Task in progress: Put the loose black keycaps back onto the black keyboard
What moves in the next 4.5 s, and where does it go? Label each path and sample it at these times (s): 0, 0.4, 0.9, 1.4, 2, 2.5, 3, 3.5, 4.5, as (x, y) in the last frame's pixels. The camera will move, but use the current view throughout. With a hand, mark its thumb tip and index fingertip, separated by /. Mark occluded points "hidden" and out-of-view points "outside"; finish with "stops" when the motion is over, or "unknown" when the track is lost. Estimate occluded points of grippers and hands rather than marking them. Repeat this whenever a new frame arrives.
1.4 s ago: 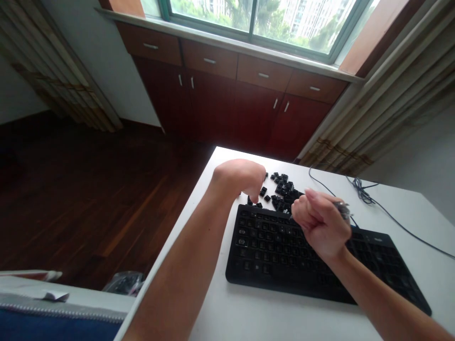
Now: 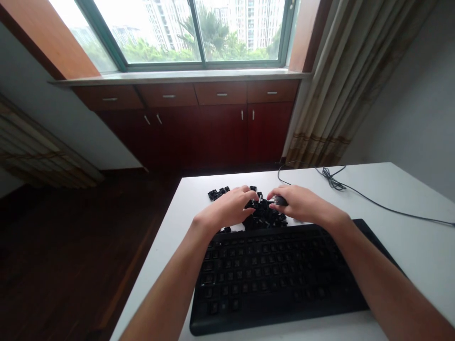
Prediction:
black-handled tool: (280, 201) (277, 202) (272, 204) (258, 215) (257, 212) (256, 215) (277, 188) (282, 192) (280, 193)
black keycap: hidden hidden hidden hidden hidden hidden (244, 174) (250, 175) (261, 182)
left hand: (255, 210)/(259, 201) (247, 208)/(252, 204) (250, 211)/(252, 201) (240, 212)/(245, 206) (244, 205)/(245, 198) (244, 203)/(249, 202) (241, 174)/(245, 169) (246, 176)/(250, 170) (266, 189)/(267, 176)
right hand: (272, 205)/(268, 200) (270, 205)/(268, 203) (266, 205)/(265, 205) (254, 215)/(251, 210) (252, 214)/(253, 212) (256, 214)/(251, 215) (258, 183)/(253, 185) (266, 177)/(260, 177) (263, 177)/(261, 187)

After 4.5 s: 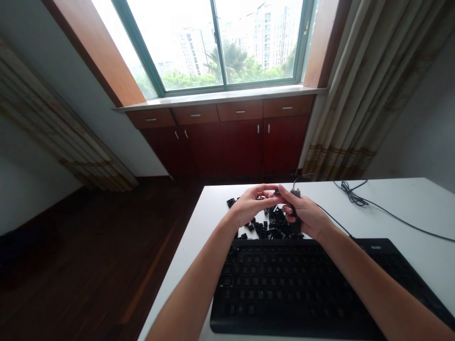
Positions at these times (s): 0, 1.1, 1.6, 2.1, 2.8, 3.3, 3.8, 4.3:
black-handled tool: (295, 204) (294, 198) (294, 199) (292, 203) (311, 192) (307, 193) (293, 207) (281, 223)
black keycap: (277, 192) (268, 200) (269, 200) (267, 212) (234, 255) (234, 256) (234, 257) (232, 260)
left hand: (282, 200)/(283, 187) (274, 203)/(270, 198) (273, 204)/(270, 200) (267, 217)/(270, 210) (225, 270)/(238, 261) (227, 267)/(237, 262) stops
right hand: (278, 188)/(277, 197) (273, 200)/(270, 198) (273, 200)/(267, 197) (270, 211)/(267, 204) (285, 195)/(283, 194) (283, 196)/(282, 196) (268, 211)/(269, 212) (255, 222)/(264, 232)

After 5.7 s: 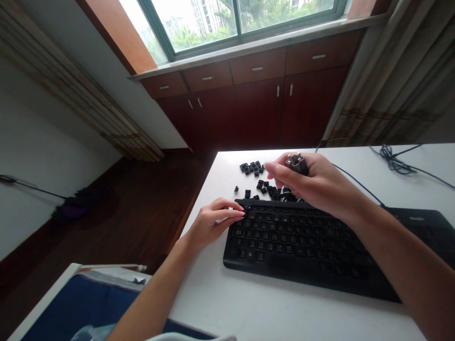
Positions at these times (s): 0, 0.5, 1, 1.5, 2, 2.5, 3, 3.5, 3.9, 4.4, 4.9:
black-handled tool: (297, 166) (295, 167) (269, 182) (257, 220) (256, 222) (254, 222) (257, 223) (258, 227) (260, 228) (257, 225) (231, 199)
black keycap: (245, 212) (247, 211) (244, 214) (241, 214) (238, 209) (236, 209) (236, 211) (238, 216) (238, 214) (235, 212) hidden
left hand: (236, 219)/(245, 216) (239, 219)/(249, 217) (239, 221)/(246, 219) (237, 221)/(241, 219) (236, 209)/(240, 205) (232, 212)/(238, 209) (232, 214)/(239, 211) (232, 215)/(238, 212) (232, 215)/(238, 212) (232, 213)/(238, 210) (217, 195)/(222, 190)
right hand: (267, 170)/(270, 179) (264, 172)/(272, 184) (240, 186)/(249, 199) (254, 222)/(243, 214) (255, 219)/(240, 218) (257, 220)/(237, 217) (251, 221)/(240, 221) (255, 224)/(243, 221) (263, 226)/(245, 220) (244, 221)/(246, 218) (201, 191)/(229, 216)

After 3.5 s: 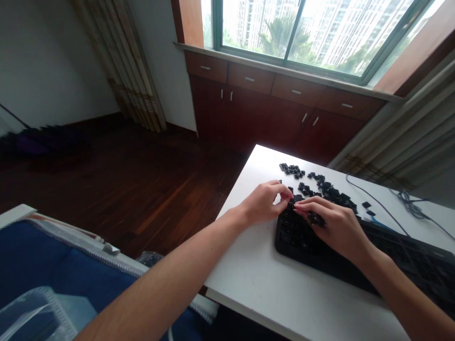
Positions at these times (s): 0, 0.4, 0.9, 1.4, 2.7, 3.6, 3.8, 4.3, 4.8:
black-handled tool: (315, 219) (314, 221) (325, 214) (362, 173) (341, 183) (336, 187) (343, 186) (367, 185) (365, 184)
black keycap: (291, 204) (291, 202) (291, 198) hidden (276, 170) (329, 181) (331, 182) (329, 184) (326, 185)
left hand: (287, 201)/(294, 199) (288, 200)/(294, 199) (288, 199)/(294, 198) (278, 177)/(278, 175) (282, 167)/(279, 153) (331, 173)/(339, 176) (333, 174)/(339, 176) (341, 184)/(338, 186) (333, 194)/(338, 177)
right hand: (308, 216)/(296, 209) (315, 220)/(296, 210) (308, 207)/(307, 206) (318, 159)/(332, 191) (325, 177)/(331, 187) (333, 184)/(325, 180) (333, 186)/(329, 182) (351, 185)/(343, 180) (350, 189)/(342, 186)

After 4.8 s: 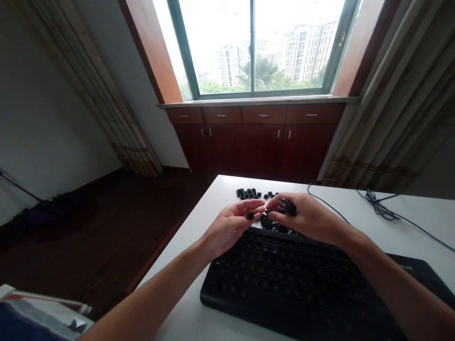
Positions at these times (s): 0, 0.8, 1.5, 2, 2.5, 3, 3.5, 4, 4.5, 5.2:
black-handled tool: (287, 207) (295, 208) (294, 217) (294, 219) (295, 220) (294, 223) (294, 212) (288, 208) (259, 222) (293, 216)
black keycap: (250, 216) (258, 213) (257, 209) hidden hidden hidden hidden hidden hidden hidden
black keycap: (268, 210) (273, 214) (277, 221) hidden hidden hidden hidden hidden hidden hidden
left hand: (257, 225)/(263, 203) (257, 209)/(266, 208) (255, 207)/(261, 203) (259, 239)/(262, 236) (254, 243)/(264, 237) (257, 253)/(267, 244) (257, 237)/(264, 233) (246, 202)/(247, 205) (248, 204)/(249, 207) (251, 206)/(256, 209)
right hand: (270, 216)/(269, 212) (276, 221)/(271, 211) (280, 224)/(281, 222) (284, 225)/(283, 222) (287, 228)/(282, 222) (284, 228)/(280, 223) (273, 216)/(292, 224) (257, 204)/(283, 235) (230, 217)/(257, 243) (280, 228)/(279, 224)

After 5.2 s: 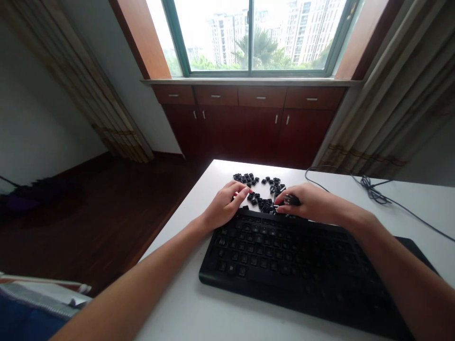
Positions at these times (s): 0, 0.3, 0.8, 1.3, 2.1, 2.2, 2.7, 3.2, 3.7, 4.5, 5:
black-handled tool: (291, 200) (288, 206) (286, 201) (283, 205) (288, 199) (290, 198) (296, 207) (299, 212) (297, 216) (294, 219) (296, 215)
black keycap: hidden hidden hidden (273, 208) (265, 208) (264, 207) (283, 220) (290, 229) (291, 235) stops
left hand: (249, 190)/(254, 193) (251, 194)/(252, 197) (256, 204)/(260, 201) (255, 205)/(259, 203) (260, 214)/(263, 206) (260, 213)/(263, 205) (266, 222)/(269, 210) (264, 219)/(269, 213) stops
right hand: (278, 211)/(276, 207) (283, 215)/(276, 213) (282, 207)/(273, 205) (278, 211)/(271, 207) (273, 210)/(262, 200) (271, 210)/(263, 202) (286, 223)/(288, 221) (296, 230)/(293, 227) (293, 238)/(297, 228) stops

